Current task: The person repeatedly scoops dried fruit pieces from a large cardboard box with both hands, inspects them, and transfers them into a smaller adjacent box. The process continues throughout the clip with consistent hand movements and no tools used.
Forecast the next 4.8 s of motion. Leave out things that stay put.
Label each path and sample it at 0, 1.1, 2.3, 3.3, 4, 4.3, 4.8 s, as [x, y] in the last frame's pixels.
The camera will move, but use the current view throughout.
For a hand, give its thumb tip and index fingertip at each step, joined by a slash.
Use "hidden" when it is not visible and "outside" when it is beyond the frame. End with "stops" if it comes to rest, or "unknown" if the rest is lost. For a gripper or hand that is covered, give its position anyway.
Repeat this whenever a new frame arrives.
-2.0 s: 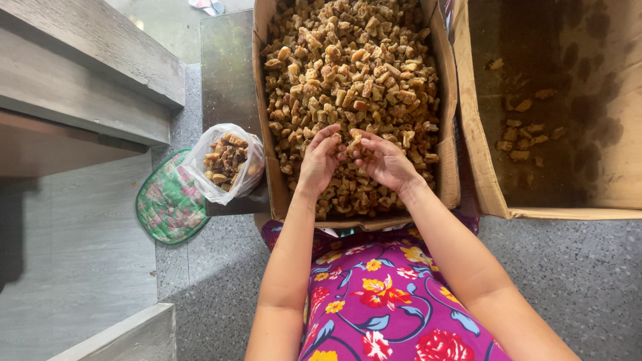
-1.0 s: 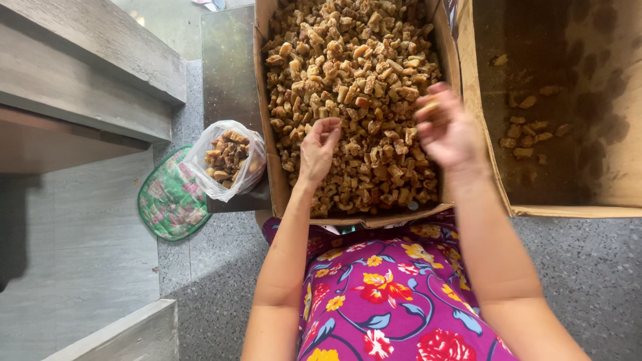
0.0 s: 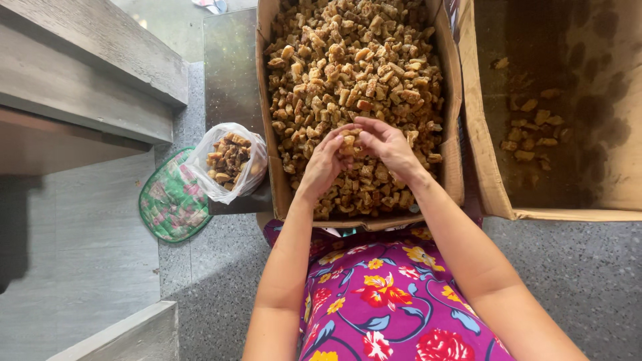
handful of brown dried fruit pieces: [350, 144] [348, 143] [365, 149] hidden hidden hidden hidden
handful of brown dried fruit pieces: hidden hidden hidden hidden [396, 130] [372, 134] [373, 130]
left hand: [338, 137]/[350, 128] [347, 141]/[345, 135] [356, 145]/[358, 134] [400, 164]/[392, 135] [359, 130]/[357, 119] [349, 129]/[354, 126] [360, 126]/[349, 115]
right hand: [363, 134]/[357, 121] [356, 156]/[355, 139] [377, 139]/[364, 141] [445, 123]/[447, 113] [418, 135]/[412, 125] [397, 129]/[391, 122] [384, 126]/[373, 126]

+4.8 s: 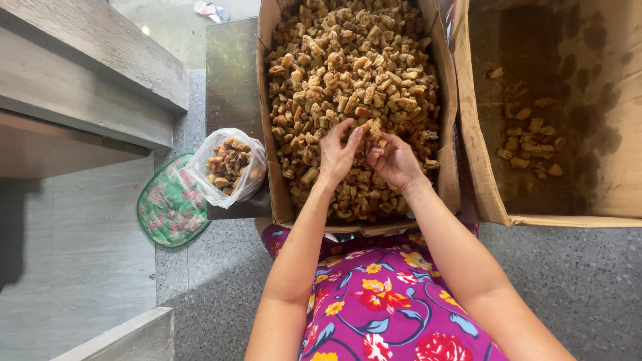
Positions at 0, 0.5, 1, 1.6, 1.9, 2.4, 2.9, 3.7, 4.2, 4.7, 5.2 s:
handful of brown dried fruit pieces: [373, 136] [366, 139] [376, 150] [362, 149] [370, 155] [363, 148] [374, 154] [365, 150] [367, 160] [370, 155] [378, 157]
left hand: [361, 132]/[350, 122] [360, 136]/[362, 131] [351, 137]/[358, 132] [353, 143]/[359, 141] [351, 140]/[361, 146] [357, 149]/[360, 142] [357, 152]/[359, 140] [361, 152]/[360, 143] [360, 155]/[362, 149] [345, 149]/[357, 147] [361, 152]/[358, 140]
right hand: [384, 133]/[374, 133] [371, 140]/[368, 134] [398, 133]/[393, 143] [368, 152]/[363, 147] [390, 140]/[377, 142] [374, 142]/[367, 140] [389, 147]/[381, 151] [371, 142]/[365, 148] [372, 147]/[367, 153] [383, 146]/[371, 143] [384, 140]/[380, 147]

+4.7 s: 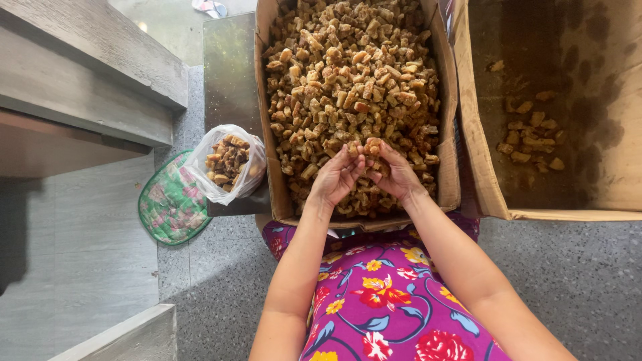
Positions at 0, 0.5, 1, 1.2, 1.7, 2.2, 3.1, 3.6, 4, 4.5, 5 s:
handful of brown dried fruit pieces: [369, 152] [377, 154] [367, 157] [374, 160] [367, 151] [487, 115] hidden hidden hidden hidden hidden
handful of brown dried fruit pieces: hidden hidden hidden hidden hidden hidden [363, 140] [361, 149] [364, 149] [421, 160] [403, 158]
left hand: [344, 146]/[356, 144] [359, 150]/[357, 137] [356, 146]/[361, 146] [356, 147]/[364, 143] [349, 136]/[359, 128] [325, 150]/[319, 134] [357, 147]/[355, 129] [350, 145]/[350, 141] [356, 143]/[356, 154] [366, 140]/[372, 131] [378, 142]/[378, 139]
right hand: [382, 143]/[370, 140] [383, 137]/[379, 144] [373, 145]/[365, 149] [384, 141]/[371, 142] [384, 133]/[367, 135] [514, 91]/[499, 93] [379, 130]/[362, 132] [385, 136]/[365, 139] [381, 139]/[361, 143] [428, 143]/[427, 157] [412, 142]/[401, 145]

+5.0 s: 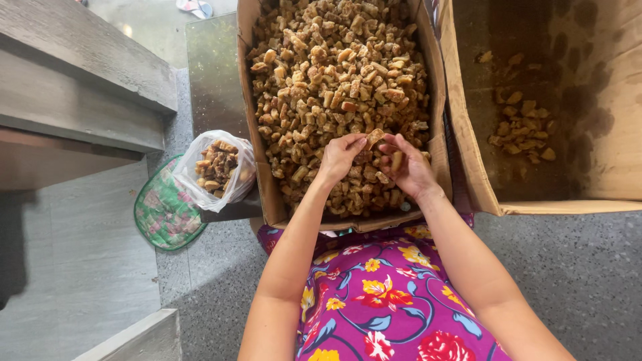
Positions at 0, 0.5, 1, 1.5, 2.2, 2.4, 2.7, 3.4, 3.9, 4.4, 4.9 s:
handful of brown dried fruit pieces: [391, 153] [362, 156] [386, 160] [402, 160] [356, 157] [361, 161] [366, 155] [447, 119] hidden hidden hidden
handful of brown dried fruit pieces: hidden hidden hidden hidden hidden hidden hidden hidden hidden [352, 143] [362, 156]
left hand: [365, 139]/[365, 135] [349, 155]/[348, 147] [211, 165]/[208, 167] [339, 150]/[339, 134] [343, 153]/[353, 133] [342, 164]/[363, 133] [342, 150]/[339, 127] [332, 147]/[330, 139] [352, 163]/[365, 148] [345, 149]/[346, 138] [348, 154]/[348, 132]
right hand: [399, 137]/[389, 140] [362, 147]/[357, 147] [383, 133]/[370, 140] [403, 136]/[395, 130] [368, 136]/[351, 142] [370, 132]/[352, 138] [378, 133]/[360, 138] [459, 103]/[455, 88] [543, 105]/[581, 83] [372, 135]/[360, 136] [376, 128]/[355, 136]

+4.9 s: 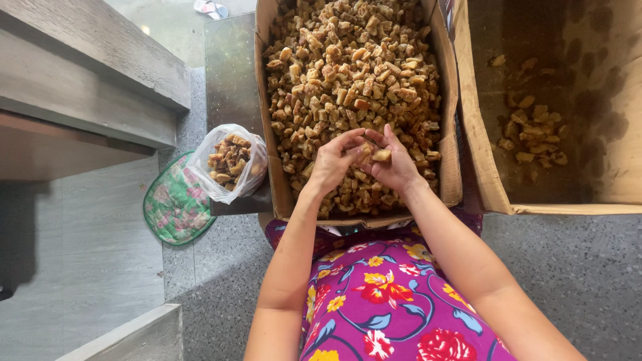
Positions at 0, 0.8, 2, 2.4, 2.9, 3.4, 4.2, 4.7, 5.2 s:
handful of brown dried fruit pieces: [375, 153] [366, 142] [371, 147] [389, 156] [442, 137] [436, 146] [425, 141] [375, 152] [374, 151]
left hand: [362, 151]/[363, 130] [362, 151]/[358, 138] [363, 148]/[362, 143] [382, 158]/[386, 145] [390, 171]/[400, 153] [361, 160]/[365, 152] [383, 175]/[380, 165] [359, 144]/[367, 138] [364, 149]/[365, 137]
right hand: [390, 127]/[369, 134] [371, 142]/[365, 133] [384, 139]/[378, 135] [395, 139]/[384, 141] [459, 113]/[444, 110] [448, 121]/[435, 118] [448, 118]/[429, 120] [384, 143]/[373, 140] [381, 147]/[375, 141]

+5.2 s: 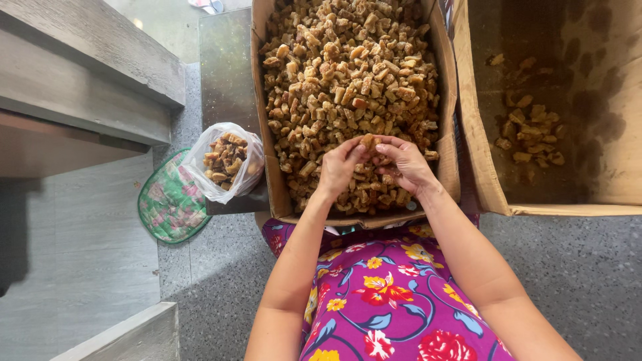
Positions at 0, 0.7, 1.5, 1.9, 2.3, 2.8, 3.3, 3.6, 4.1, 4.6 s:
handful of brown dried fruit pieces: [373, 149] [440, 121] hidden hidden hidden hidden hidden hidden hidden hidden
handful of brown dried fruit pieces: hidden hidden hidden [321, 131] [376, 141] [375, 146] [376, 145] [369, 141] stops
left hand: [363, 147]/[364, 135] [298, 130]/[296, 117] [323, 145]/[317, 123] [328, 134]/[326, 116] [360, 131]/[359, 111] [362, 129]/[365, 116] [355, 133]/[357, 129] [354, 133]/[356, 127] [353, 135]/[358, 135] [354, 137]/[359, 136]
right hand: [380, 146]/[374, 139] [446, 104]/[443, 103] [414, 116]/[416, 103] [375, 132]/[371, 128] [398, 116]/[370, 118] [400, 122]/[363, 123] [392, 127]/[373, 132] [378, 132]/[370, 133] [374, 139]/[367, 138] [371, 148]/[365, 139]

